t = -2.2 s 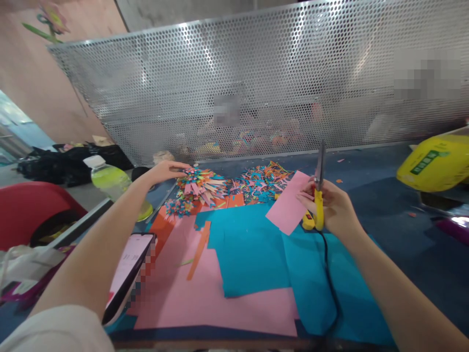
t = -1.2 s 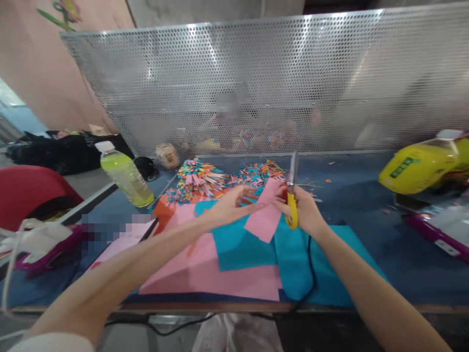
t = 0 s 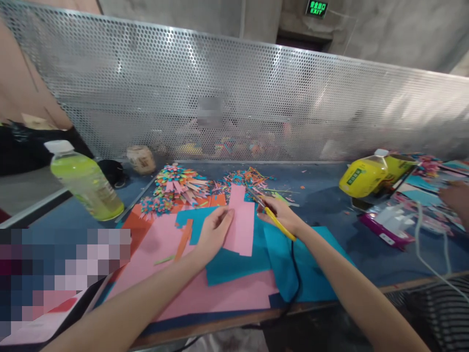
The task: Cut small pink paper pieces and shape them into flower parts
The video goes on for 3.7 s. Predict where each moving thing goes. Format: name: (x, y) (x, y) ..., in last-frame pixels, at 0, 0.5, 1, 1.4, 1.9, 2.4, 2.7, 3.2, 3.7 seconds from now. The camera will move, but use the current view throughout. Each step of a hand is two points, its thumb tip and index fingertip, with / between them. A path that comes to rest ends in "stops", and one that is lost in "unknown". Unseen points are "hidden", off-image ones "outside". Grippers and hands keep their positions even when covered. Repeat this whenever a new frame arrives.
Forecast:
yellow-handled scissors: (270, 214) (276, 215) (273, 213) (274, 213) (271, 224) (268, 227) (266, 229) stops
pink paper rectangle: (240, 222) (245, 229) (209, 207) (215, 213) (222, 228) (223, 230) (226, 234) stops
left hand: (234, 212)/(236, 213) (238, 216)/(243, 215) (208, 200)/(207, 199) (213, 204)/(214, 204) (220, 209)/(222, 212) (220, 212)/(221, 212) (224, 215)/(225, 216) stops
right hand: (257, 215)/(260, 212) (264, 219)/(266, 215) (262, 217)/(267, 215) (263, 216)/(267, 211) (260, 227)/(263, 223) (257, 233)/(263, 229) (256, 237)/(263, 233) (255, 236)/(266, 234) (256, 238)/(270, 236)

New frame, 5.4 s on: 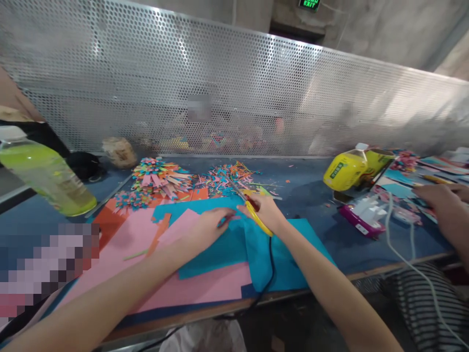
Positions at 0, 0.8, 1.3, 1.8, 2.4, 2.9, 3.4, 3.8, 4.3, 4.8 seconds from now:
yellow-handled scissors: (249, 206) (245, 217) (244, 218) (245, 216) (243, 218) (243, 218) stops
small pink paper piece: hidden (203, 191) (208, 196) (209, 198) (213, 199) (213, 200) (212, 199) stops
right hand: (239, 207)/(251, 211) (234, 222)/(240, 219) (232, 221)/(242, 219) (233, 221)/(241, 219) (232, 224)/(239, 222) (233, 224)/(241, 223) (234, 223)/(243, 223) (233, 222)/(248, 222) stops

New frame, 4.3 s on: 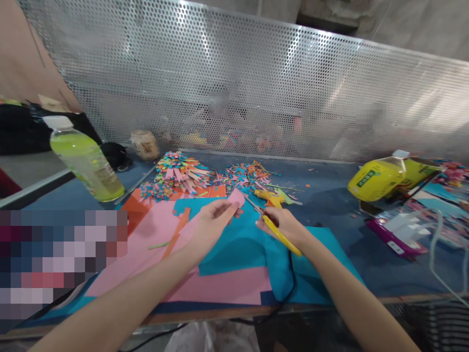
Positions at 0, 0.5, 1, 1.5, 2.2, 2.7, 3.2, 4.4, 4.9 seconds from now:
left hand: (239, 205)/(238, 211) (235, 201)/(236, 207) (236, 202)/(235, 205) (232, 197)/(230, 195) (235, 202)/(232, 200) (230, 196)/(227, 192) (237, 204)/(232, 197) (235, 202)/(230, 194) (231, 197)/(223, 191)

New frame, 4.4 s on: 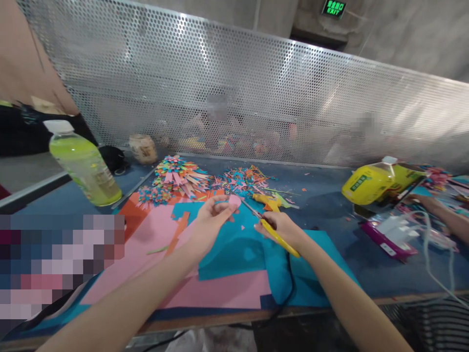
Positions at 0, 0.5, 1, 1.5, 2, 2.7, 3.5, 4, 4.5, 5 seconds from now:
left hand: (235, 205)/(229, 198) (231, 201)/(223, 195) (233, 202)/(226, 196) (234, 205)/(226, 198) (229, 201)/(222, 196) (229, 201)/(221, 197) (234, 204)/(225, 196) (229, 202)/(219, 195) (231, 204)/(221, 197) (232, 206)/(223, 198)

